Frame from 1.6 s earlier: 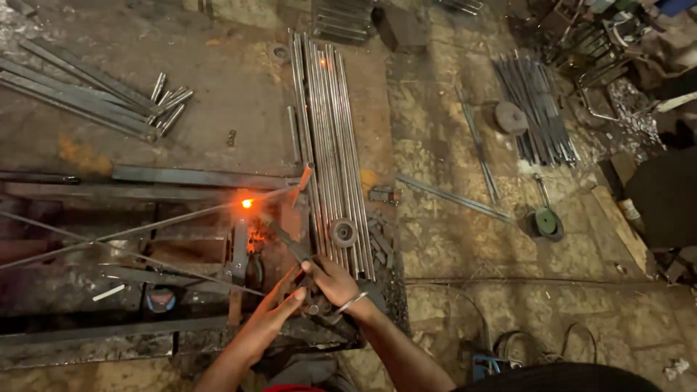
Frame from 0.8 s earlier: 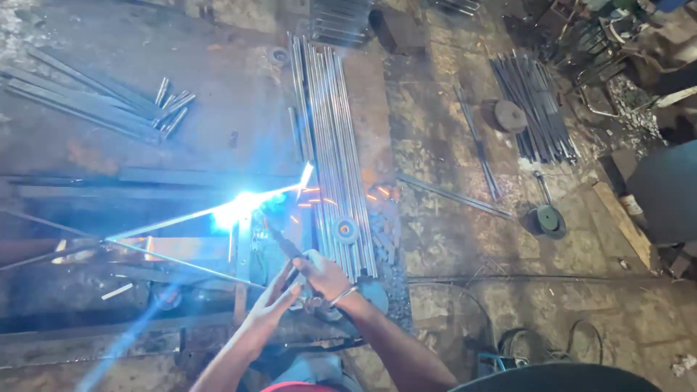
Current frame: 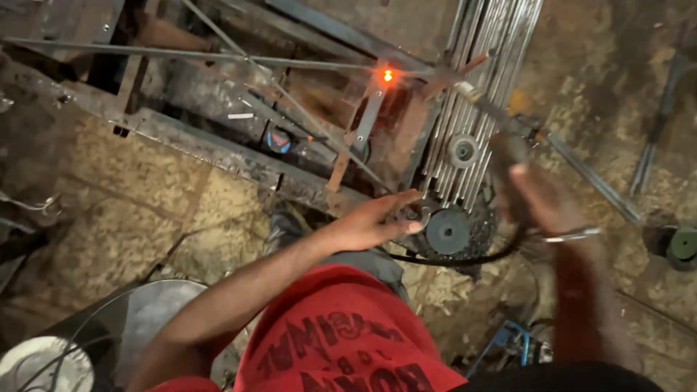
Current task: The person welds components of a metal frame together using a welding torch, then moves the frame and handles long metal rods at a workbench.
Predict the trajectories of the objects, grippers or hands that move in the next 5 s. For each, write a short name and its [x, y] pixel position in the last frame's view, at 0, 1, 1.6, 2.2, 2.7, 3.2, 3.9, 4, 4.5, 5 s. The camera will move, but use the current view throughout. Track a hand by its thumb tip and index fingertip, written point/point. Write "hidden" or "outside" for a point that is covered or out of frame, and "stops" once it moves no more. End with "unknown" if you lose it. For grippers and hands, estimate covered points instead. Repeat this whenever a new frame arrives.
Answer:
black welding torch: [505, 136] [436, 152] [435, 150] [436, 156] [437, 156] [435, 160] [434, 163] [432, 164] [440, 161] [439, 165]
left hand: [417, 229]/[421, 191] [450, 229]/[447, 174] stops
right hand: [517, 170]/[505, 180] [444, 158]/[438, 183] [444, 156]/[438, 180] [443, 166]/[441, 185] [443, 163]/[450, 188] [445, 168]/[444, 187] [442, 172]/[437, 196] [441, 174]/[437, 189] [444, 172]/[450, 197] [447, 174]/[443, 191]

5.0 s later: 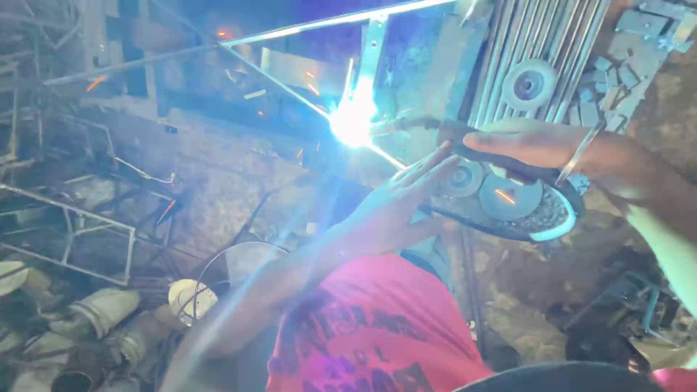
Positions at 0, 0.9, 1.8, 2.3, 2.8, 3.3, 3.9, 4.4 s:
black welding torch: [453, 134] [455, 135] [456, 135] [466, 131] [461, 134] [514, 111] [443, 172] [237, 131]
left hand: [448, 228]/[454, 156] [452, 231]/[456, 159] [457, 228]/[459, 153] [456, 226]/[460, 154] [451, 226]/[454, 154] [390, 230]/[394, 178] [263, 162]/[279, 136] [154, 131]/[190, 113]
right hand: [471, 142]/[477, 157] [472, 147]/[472, 152] [474, 139]/[500, 170] [477, 145]/[481, 142] [478, 136]/[498, 168] [548, 149]/[527, 175] [453, 249]/[457, 217] [228, 170]/[246, 172]

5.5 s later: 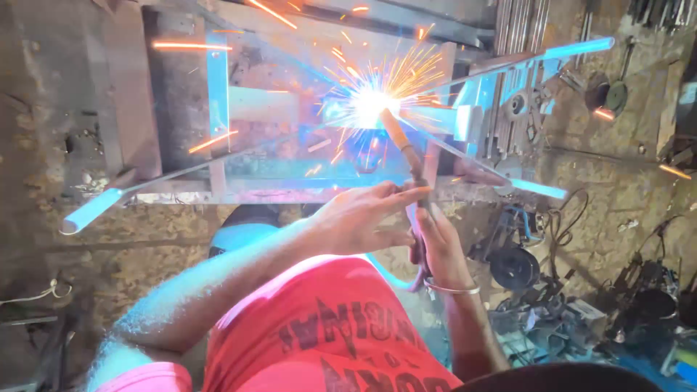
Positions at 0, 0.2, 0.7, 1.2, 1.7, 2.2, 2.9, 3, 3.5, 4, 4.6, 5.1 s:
black welding torch: [419, 185] [420, 184] [419, 183] [420, 184] [417, 185] [417, 183] [430, 178] [429, 175] [307, 114] [272, 133] [267, 127] [268, 128]
left hand: [406, 241]/[426, 190] [406, 233]/[429, 188] [412, 243]/[432, 187] [407, 243]/[429, 190] [410, 244]/[429, 190] [406, 242]/[426, 189] [407, 253]/[424, 187] [403, 252]/[417, 187] [308, 227]/[276, 148] [272, 181]/[278, 167] [266, 166]/[269, 143] [266, 166]/[265, 138]
right hand: [423, 210]/[411, 214] [422, 210]/[411, 211] [426, 207]/[412, 211] [424, 211]/[410, 204] [423, 210]/[409, 209] [420, 209]/[408, 195] [432, 204]/[419, 214] [433, 201]/[418, 207] [321, 160]/[325, 141] [294, 165]/[313, 150] [283, 159]/[301, 126] [283, 157]/[302, 139]

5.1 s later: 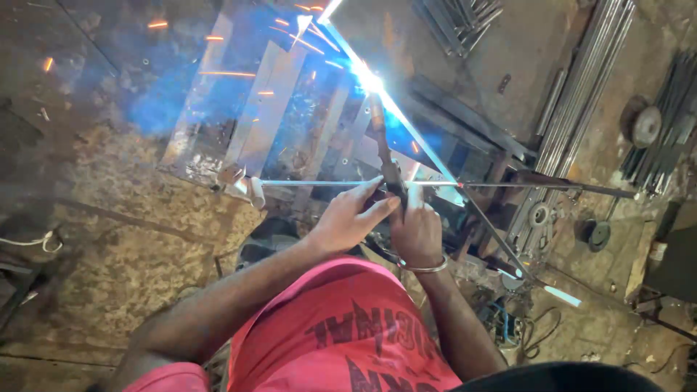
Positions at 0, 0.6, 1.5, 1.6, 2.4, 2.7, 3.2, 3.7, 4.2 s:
left hand: [394, 202]/[387, 180] [397, 203]/[384, 206] [393, 201]/[385, 176] [393, 200]/[383, 175] [399, 206]/[394, 185] stops

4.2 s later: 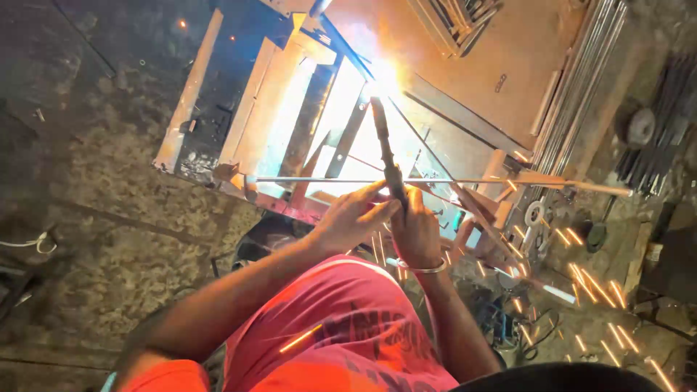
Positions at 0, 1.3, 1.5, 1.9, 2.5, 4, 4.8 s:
black welding torch: [393, 175] [443, 123] [421, 138] [412, 136] [412, 135] [418, 136] [421, 138]
left hand: [393, 206]/[390, 180] [425, 244]/[416, 189] [456, 232]/[442, 173] [458, 216]/[436, 162] [452, 214]/[427, 164] [455, 212]/[430, 165] [458, 213]/[432, 167]
right hand: [392, 200]/[401, 191] [462, 130]/[490, 152] [435, 140]/[477, 154] [419, 138]/[454, 153] [417, 135]/[445, 149] [420, 134]/[451, 148] [423, 137]/[455, 150]

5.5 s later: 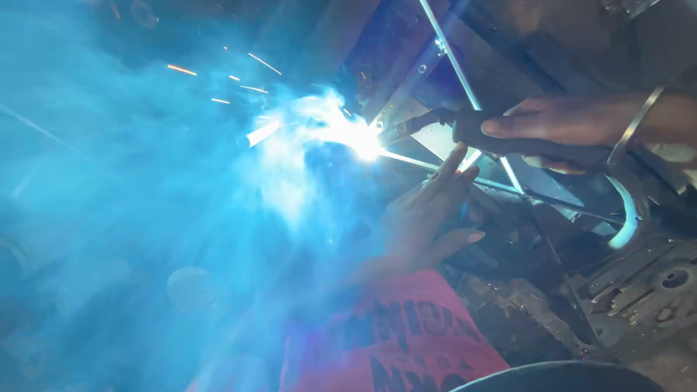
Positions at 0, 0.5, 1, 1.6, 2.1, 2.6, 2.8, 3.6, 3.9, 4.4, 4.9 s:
black welding torch: [473, 128] [476, 129] [482, 126] [479, 130] [490, 125] [694, 345] outside [696, 295] [695, 303] [681, 295] [681, 295]
left hand: [477, 238]/[464, 160] [477, 241]/[472, 167] [485, 241]/[483, 167] [479, 242]/[480, 170] [478, 252]/[479, 177] [444, 272]/[464, 220] [453, 272]/[477, 228] [524, 365]/[545, 326] [439, 317]/[426, 274] [271, 137]/[224, 114] [288, 117]/[288, 113]
right hand: [482, 131]/[528, 157] [487, 132]/[541, 158] [494, 132]/[557, 165] [490, 131]/[545, 159] [515, 135]/[539, 159] [673, 379]/[644, 362] outside [679, 301]/[684, 299] [685, 311]/outside [637, 339]/[632, 325] [652, 358]/[648, 346]

